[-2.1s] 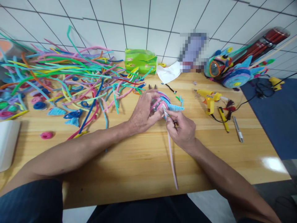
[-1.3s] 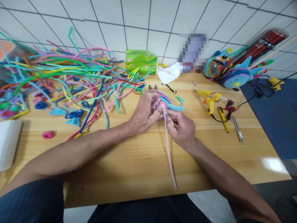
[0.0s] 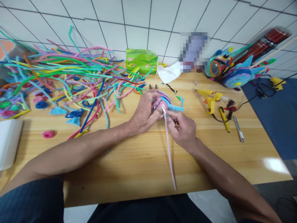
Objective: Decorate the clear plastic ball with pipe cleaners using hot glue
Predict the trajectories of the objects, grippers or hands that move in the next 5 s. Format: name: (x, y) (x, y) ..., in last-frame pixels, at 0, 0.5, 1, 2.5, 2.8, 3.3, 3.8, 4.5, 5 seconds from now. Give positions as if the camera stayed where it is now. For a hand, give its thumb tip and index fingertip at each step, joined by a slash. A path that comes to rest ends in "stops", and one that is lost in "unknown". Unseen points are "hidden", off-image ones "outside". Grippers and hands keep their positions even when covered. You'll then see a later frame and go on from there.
long light pink pipe cleaner: (169, 149) (168, 149) (168, 150) (170, 151) (170, 152) (174, 151) (174, 151) (173, 152) (177, 151)
right hand: (169, 117)/(162, 113) (168, 118)/(162, 113) (168, 118)/(162, 114) (183, 111)/(183, 106) (164, 118)/(163, 110) (168, 117)/(160, 111) stops

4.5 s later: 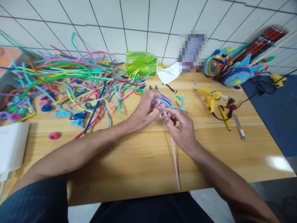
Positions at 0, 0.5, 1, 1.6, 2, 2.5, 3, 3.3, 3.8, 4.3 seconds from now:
long light pink pipe cleaner: (174, 150) (178, 149) (182, 149) (181, 149) (175, 146) (174, 146) (175, 147) (174, 148) (174, 148) (178, 148)
right hand: (167, 117)/(161, 111) (167, 116)/(160, 111) (170, 117)/(164, 114) (168, 115)/(164, 114) (168, 115)/(165, 115) (167, 113)/(165, 114) (167, 114)/(165, 114) (166, 114)/(164, 115) (167, 115)/(165, 115) (168, 115)/(167, 116)

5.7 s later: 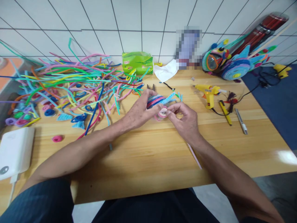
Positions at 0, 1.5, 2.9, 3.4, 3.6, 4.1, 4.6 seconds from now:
long light pink pipe cleaner: (189, 146) (169, 110) (169, 110) (165, 110) (164, 110) (167, 109) (168, 110)

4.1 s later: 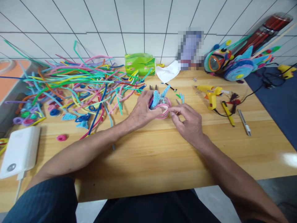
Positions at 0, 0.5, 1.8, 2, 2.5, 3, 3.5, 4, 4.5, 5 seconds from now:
clear plastic ball decorated with pipe cleaners: (159, 106) (160, 107) (158, 111) (158, 112) (154, 115) (156, 116) stops
long light pink pipe cleaner: (169, 109) (170, 110) (191, 148) (193, 149) (163, 118) (163, 120) (164, 119) (181, 156) (181, 153) (181, 153)
left hand: (164, 109)/(159, 97) (167, 111)/(159, 96) (159, 93)/(162, 103) (158, 97)/(157, 100) (159, 120)/(163, 103) (160, 121)/(163, 111) (158, 118)/(162, 109) (160, 116)/(161, 108) (158, 117)/(162, 108) (161, 115)/(161, 109)
right hand: (172, 111)/(167, 112) (173, 114)/(168, 114) (171, 112)/(168, 113) (172, 113)/(167, 113) (166, 118)/(161, 119) (165, 120)/(162, 122) (167, 121)/(163, 122) (167, 122)/(161, 122) (168, 121)/(164, 121) (168, 121)/(164, 121)

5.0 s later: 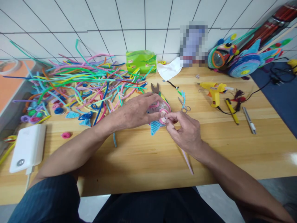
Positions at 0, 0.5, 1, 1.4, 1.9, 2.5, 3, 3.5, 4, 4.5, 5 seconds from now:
long light pink pipe cleaner: (183, 151) (183, 152) (184, 153) (184, 151) (192, 156) (163, 123) (173, 112) (204, 123) (206, 124) (204, 123) (202, 113)
left hand: (163, 113)/(163, 107) (163, 112)/(162, 107) (162, 113)/(163, 107) (163, 113)/(162, 106) (162, 112)/(161, 105) (159, 119)/(160, 106) (165, 110)/(164, 100) (167, 114)/(164, 102) (166, 113)/(163, 101) (166, 115)/(162, 101) (166, 116)/(164, 99)
right hand: (170, 119)/(165, 119) (170, 120)/(165, 120) (170, 120)/(165, 120) (171, 121)/(166, 120) (171, 121)/(167, 123) (167, 122)/(163, 126) (174, 112)/(167, 113) (171, 114)/(163, 116) (172, 112)/(167, 115) (169, 114)/(167, 116) (169, 113)/(167, 115)

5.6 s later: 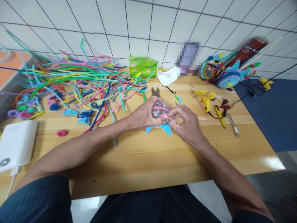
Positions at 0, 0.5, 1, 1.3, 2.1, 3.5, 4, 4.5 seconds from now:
clear plastic ball decorated with pipe cleaners: (160, 113) (158, 107) (153, 101) (150, 98) (141, 88) (148, 94) stops
long light pink pipe cleaner: (200, 118) (204, 108) (212, 95) (224, 67) (195, 30) (219, 72) (225, 122) (233, 139)
pliers with yellow-green handles: (156, 95) (156, 95) hidden hidden (163, 102) (193, 141) (221, 131) (193, 125)
left hand: (168, 121)/(163, 104) (163, 114)/(159, 98) (160, 106)/(151, 90) (156, 100)/(148, 87) (147, 87)/(136, 78) (155, 97)/(145, 84) (157, 105)/(146, 82) (159, 109)/(146, 83)
right hand: (171, 117)/(169, 119) (169, 109)/(166, 111) (208, 115)/(206, 119) (187, 109)/(189, 109) (165, 105)/(163, 103) (193, 151)/(192, 150) (203, 140)/(203, 129) (192, 124)/(198, 109)

